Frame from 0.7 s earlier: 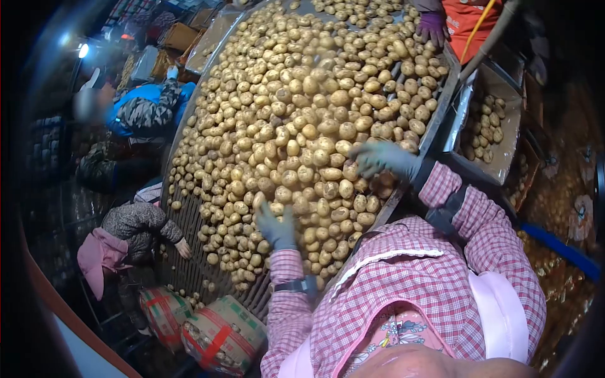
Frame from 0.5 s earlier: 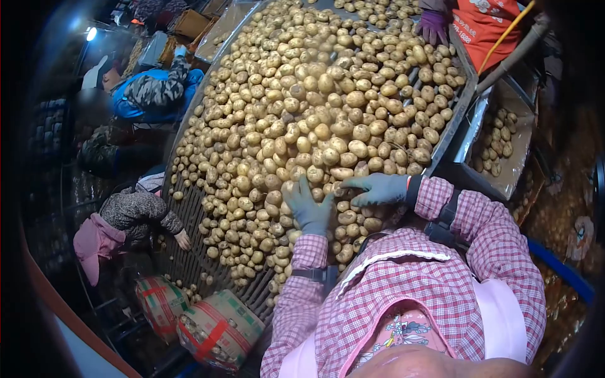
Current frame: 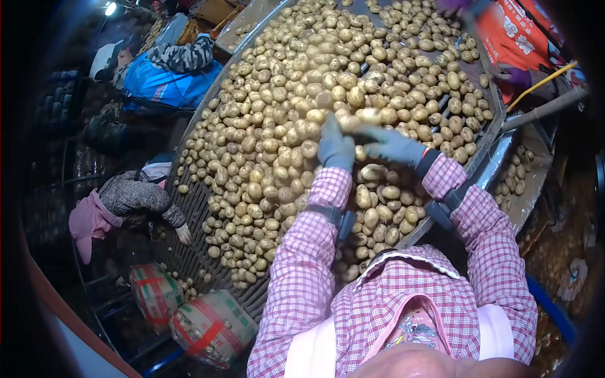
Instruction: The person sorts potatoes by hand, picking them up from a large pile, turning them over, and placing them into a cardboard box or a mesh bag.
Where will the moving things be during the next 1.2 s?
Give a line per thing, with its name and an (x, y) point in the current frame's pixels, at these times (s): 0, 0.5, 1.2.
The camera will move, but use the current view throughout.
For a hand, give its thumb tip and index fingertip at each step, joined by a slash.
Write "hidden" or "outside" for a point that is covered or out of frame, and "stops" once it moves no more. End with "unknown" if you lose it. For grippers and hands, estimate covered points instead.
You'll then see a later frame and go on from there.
oblong yellow potato: (369, 116) (376, 90) hidden
left hand: (352, 135)/(327, 114) (305, 125)/(292, 118) (364, 193)/(359, 172)
right hand: (363, 149)/(353, 130) (410, 112)/(403, 110) (404, 157)/(395, 155)

